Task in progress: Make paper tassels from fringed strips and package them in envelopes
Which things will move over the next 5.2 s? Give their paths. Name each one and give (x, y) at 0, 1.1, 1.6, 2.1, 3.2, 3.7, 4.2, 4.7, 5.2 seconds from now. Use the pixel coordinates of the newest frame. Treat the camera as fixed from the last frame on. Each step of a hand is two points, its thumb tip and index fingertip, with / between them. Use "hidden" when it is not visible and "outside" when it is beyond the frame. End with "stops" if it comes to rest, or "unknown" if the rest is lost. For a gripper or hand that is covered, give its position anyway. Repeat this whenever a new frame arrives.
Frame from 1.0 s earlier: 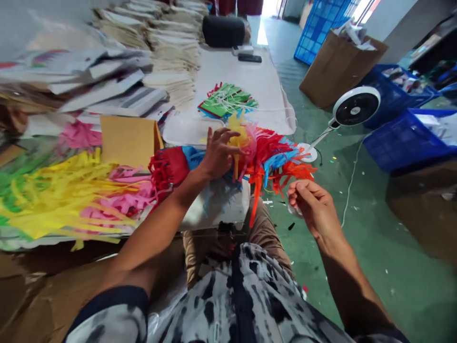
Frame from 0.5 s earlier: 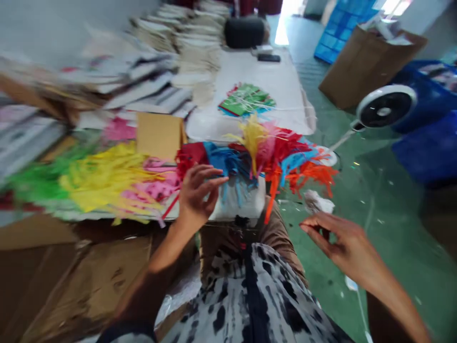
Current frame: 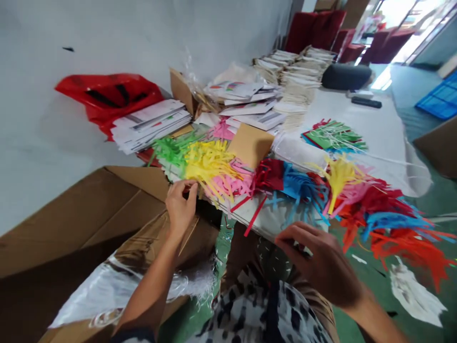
yellow fringed paper sheet: hidden hidden hidden hidden (201, 156) (217, 134) (256, 173) (336, 252) (326, 276)
left hand: (198, 186)/(197, 184) (197, 164)/(194, 164) (192, 156)/(188, 146) (195, 160)/(189, 152) (190, 159)/(194, 158) (171, 141)/(175, 141) (191, 172)/(185, 158) (333, 241)/(326, 232) (324, 255)/(310, 240)
right hand: (280, 240)/(280, 245) (204, 163)/(204, 162) (205, 160)/(200, 158) (161, 249)/(168, 248) (207, 160)/(207, 162) (238, 122)/(242, 122) unknown

